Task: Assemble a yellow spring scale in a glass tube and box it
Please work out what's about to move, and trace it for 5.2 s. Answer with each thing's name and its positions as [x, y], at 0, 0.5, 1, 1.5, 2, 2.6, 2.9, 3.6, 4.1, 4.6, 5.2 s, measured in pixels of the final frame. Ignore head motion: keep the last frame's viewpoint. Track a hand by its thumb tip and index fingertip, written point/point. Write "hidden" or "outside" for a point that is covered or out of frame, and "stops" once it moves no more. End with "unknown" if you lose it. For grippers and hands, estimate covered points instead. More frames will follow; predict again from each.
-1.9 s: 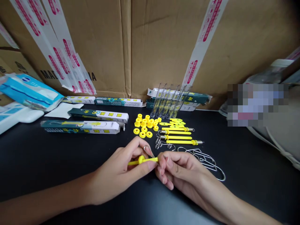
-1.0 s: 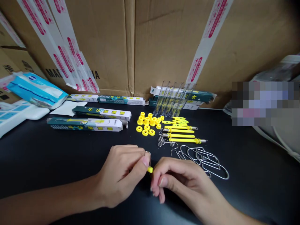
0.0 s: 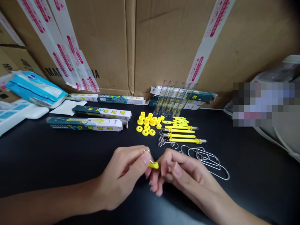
yellow plastic rod with spring: [146, 164] [146, 156] [149, 166] [146, 164] [147, 164] [146, 165] [145, 163] [143, 160] [145, 165] [151, 173] [149, 171]
small metal wire hook: [150, 157] [158, 148] [160, 159] [162, 163] [161, 165] [160, 167] [161, 164] [159, 154] [160, 161] [160, 175] [155, 174]
left hand: [154, 154]/[149, 182] [161, 159]/[158, 151] [160, 156]/[157, 163] [165, 173]/[158, 169] [167, 172]/[160, 170] [165, 174]/[157, 171] [165, 169]/[155, 172] [159, 155]/[157, 155] [165, 168]/[156, 172] [167, 181]/[161, 180] [158, 183]/[157, 175]
right hand: [166, 163]/[162, 178] [167, 150]/[166, 166] [167, 153]/[170, 171] [168, 157]/[172, 174] [167, 156]/[172, 173] [169, 162]/[172, 180] [167, 158]/[172, 173] [165, 156]/[167, 166] [161, 172]/[149, 154] [161, 179]/[162, 190] [171, 175]/[164, 172]

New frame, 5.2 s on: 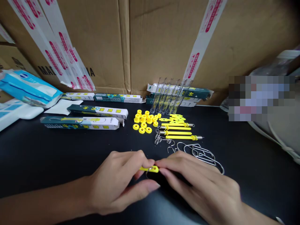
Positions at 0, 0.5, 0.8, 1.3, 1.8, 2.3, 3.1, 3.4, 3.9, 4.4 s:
yellow plastic rod with spring: [143, 168] [143, 176] [142, 180] [128, 164] [134, 157] [134, 156] [132, 161] [132, 165] [134, 168] [138, 167]
small metal wire hook: [150, 171] [155, 177] [155, 182] [153, 178] [154, 172] [156, 171] [154, 171] [153, 173] [154, 177] [156, 174]
left hand: [152, 180]/[151, 172] [148, 181]/[135, 189] [143, 183]/[137, 193] [144, 181]/[140, 176] [144, 175]/[141, 174] [146, 171]/[141, 174] [137, 165]/[142, 173] [132, 173]/[142, 179] [131, 174]/[141, 184] [152, 185]/[147, 185]
right hand: [166, 172]/[157, 169] [163, 179]/[153, 177] [155, 179]/[154, 187] [168, 176]/[157, 183] [151, 189]/[156, 175] [156, 175]/[159, 178] [158, 175]/[157, 177] [157, 176]/[156, 180] [161, 181]/[156, 182] [167, 171]/[159, 179]

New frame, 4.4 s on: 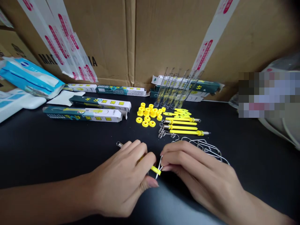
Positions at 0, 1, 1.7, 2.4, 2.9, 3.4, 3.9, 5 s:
yellow plastic rod with spring: [141, 159] [143, 152] [138, 151] [140, 160] [133, 157] [140, 161] [135, 159] [140, 159]
small metal wire hook: [160, 166] [159, 146] [159, 146] [155, 148] [152, 144] [157, 150] [155, 148] [156, 155]
left hand: [155, 177]/[150, 177] [152, 155]/[153, 143] [156, 147]/[161, 137] [154, 140]/[151, 148] [160, 149]/[153, 140] [157, 160]/[165, 145] [162, 162]/[159, 143] [164, 161]/[157, 161]
right hand: [171, 164]/[163, 172] [160, 156]/[150, 139] [164, 161]/[158, 136] [160, 153]/[157, 139] [162, 157]/[160, 143] [155, 167]/[155, 157] [160, 166]/[167, 170] [173, 147]/[176, 175]

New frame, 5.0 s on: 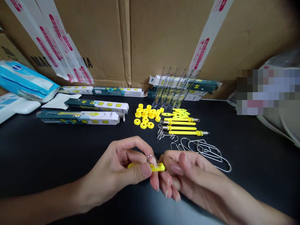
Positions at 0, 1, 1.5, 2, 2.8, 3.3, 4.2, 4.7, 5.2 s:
small metal wire hook: [154, 161] [155, 164] [155, 159] [155, 163] [153, 168] [153, 163] [157, 158] [156, 153] [161, 163]
left hand: [162, 168]/[154, 168] [161, 170]/[151, 169] [161, 172]/[154, 163] [164, 180]/[159, 163] [160, 176]/[160, 171] [157, 169]/[164, 173] [159, 166]/[153, 163] [160, 167]/[154, 159] [161, 167]/[165, 170]
right hand: [171, 153]/[175, 182] [165, 160]/[160, 165] [161, 164]/[162, 182] [162, 170]/[165, 188] [161, 171]/[165, 188] [158, 169]/[157, 187] [161, 164]/[167, 176] [162, 160]/[166, 175] [162, 165]/[165, 180]

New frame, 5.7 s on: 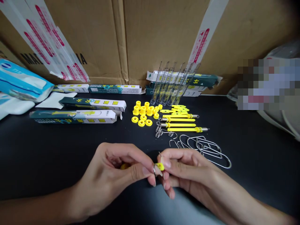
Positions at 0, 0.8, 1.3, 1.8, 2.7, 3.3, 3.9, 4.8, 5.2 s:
yellow plastic rod with spring: [129, 166] [131, 182] [130, 188] [127, 192] [150, 199] [132, 198] [144, 176] [146, 178] [148, 184]
small metal wire hook: [157, 169] [155, 197] [156, 202] [158, 208] [163, 201] [165, 208] [151, 182] [144, 180] [149, 185]
left hand: [157, 167]/[158, 177] [156, 194]/[161, 214] [161, 203]/[154, 214] unknown
right hand: [158, 160]/[157, 177] [184, 199]/[180, 194] outside/[186, 199] [170, 204]/outside [176, 170]/[188, 223] [163, 188]/[184, 217] [157, 169]/[176, 207] [162, 175]/[165, 198] [162, 177]/[166, 195]

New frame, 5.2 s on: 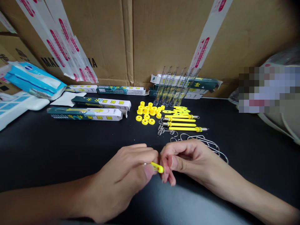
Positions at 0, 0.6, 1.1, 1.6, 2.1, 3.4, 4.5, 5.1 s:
yellow plastic rod with spring: [152, 166] [150, 153] [146, 145] [148, 147] [151, 148] [150, 149] [145, 140] [142, 143]
small metal wire hook: [153, 167] [149, 155] [149, 149] [150, 153] [158, 151] [160, 142] [156, 140] [159, 149]
left hand: [164, 163]/[167, 195] [156, 149]/[156, 174] [155, 146]/[154, 167] [158, 150]/[156, 168] [159, 145]/[161, 170] [158, 153]/[152, 158] [156, 135]/[160, 146] [159, 146]/[158, 154]
right hand: [163, 161]/[167, 176] [160, 149]/[161, 165] [161, 143]/[161, 159] [160, 147]/[163, 163] [160, 146]/[160, 152] [159, 151]/[162, 142] [172, 139]/[169, 152] [167, 140]/[169, 158]

